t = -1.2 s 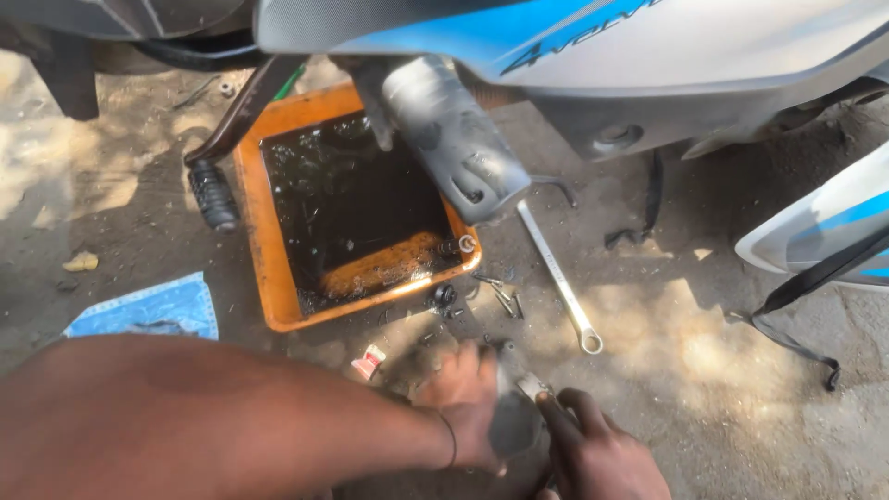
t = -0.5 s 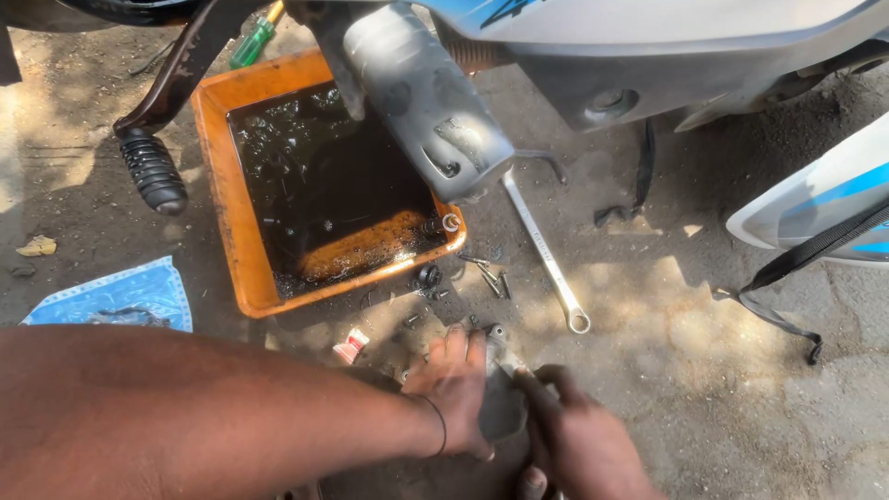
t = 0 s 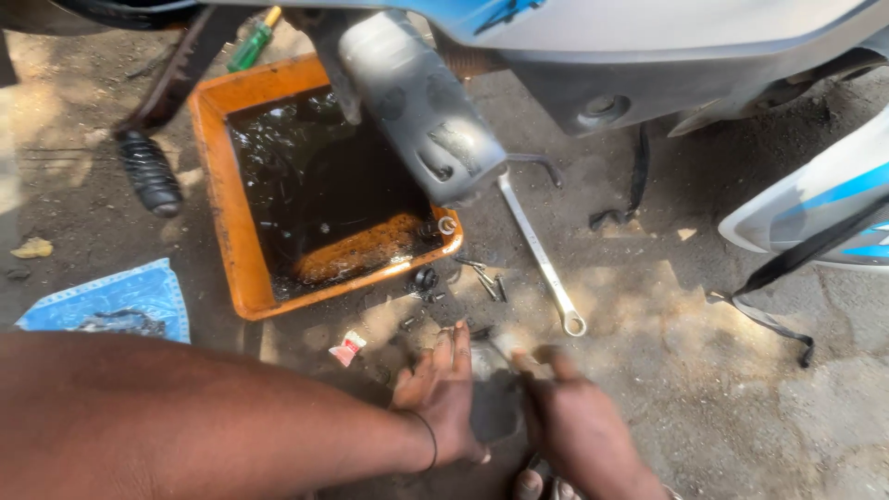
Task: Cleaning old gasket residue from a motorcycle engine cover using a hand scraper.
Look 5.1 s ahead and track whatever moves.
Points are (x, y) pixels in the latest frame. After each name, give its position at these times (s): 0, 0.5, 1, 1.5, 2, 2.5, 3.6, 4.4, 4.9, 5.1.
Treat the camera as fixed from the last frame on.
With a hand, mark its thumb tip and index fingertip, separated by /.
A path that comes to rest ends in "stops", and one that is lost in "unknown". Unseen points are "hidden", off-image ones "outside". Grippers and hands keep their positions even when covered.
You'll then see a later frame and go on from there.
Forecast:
flat metal hand scraper: (511, 353) (519, 356) (525, 377) (526, 411) (515, 422) (514, 418) (543, 421) (555, 472) (549, 451) (587, 471)
dark grey engine cover: (481, 394) (485, 395) (486, 403) (487, 397) (480, 401) (484, 401) (481, 422) (495, 439) (490, 430) (520, 428)
left hand: (488, 467)/(454, 321) (490, 468)/(456, 324) (485, 464)/(456, 321) (493, 471)/(458, 326) (490, 467)/(460, 322) (488, 467)/(460, 320) (495, 417)/(448, 390) outside/(523, 398) (451, 490)/(515, 379) (480, 492)/(515, 355)
right hand: (529, 403)/(523, 377) (537, 408)/(524, 375) (541, 423)/(527, 383) (545, 447)/(532, 410) (531, 456)/(520, 424) (525, 456)/(520, 417) (540, 468)/(547, 434) outside/(567, 481) (567, 493)/(558, 462) outside/(586, 491)

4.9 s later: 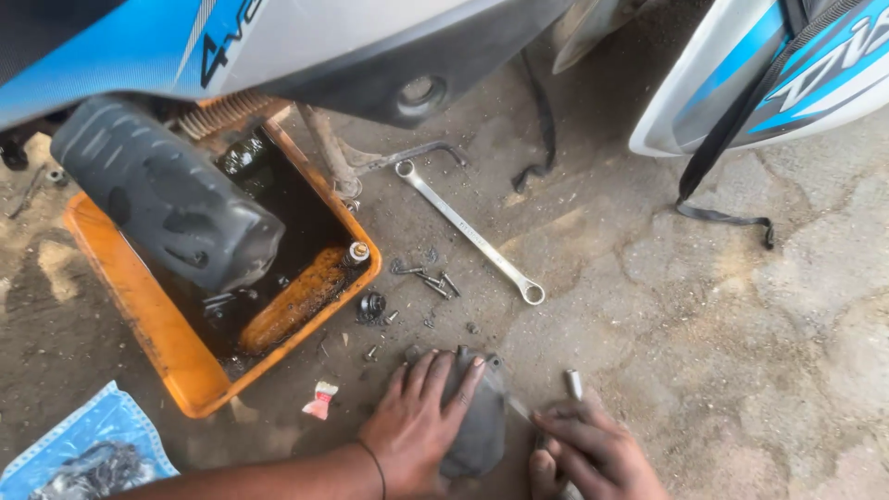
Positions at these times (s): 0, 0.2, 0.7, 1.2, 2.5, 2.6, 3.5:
flat metal hand scraper: (529, 415) (566, 424) (541, 431) (538, 428) (535, 396) (553, 431) (550, 411)
dark grey engine cover: (464, 415) (488, 405) (483, 411) (487, 425) (479, 427) stops
left hand: (444, 484)/(472, 359) (468, 478)/(461, 337) (502, 481)/(419, 351) (482, 487)/(431, 360) (444, 448)/(426, 366) (445, 451)/(422, 364) (443, 437)/(420, 362)
right hand: (556, 450)/(541, 422) (579, 454)/(569, 443) (571, 467)/(561, 447) (573, 463)/(556, 444) (545, 405)/(524, 390) (561, 432)/(540, 416) (564, 417)/(547, 404)

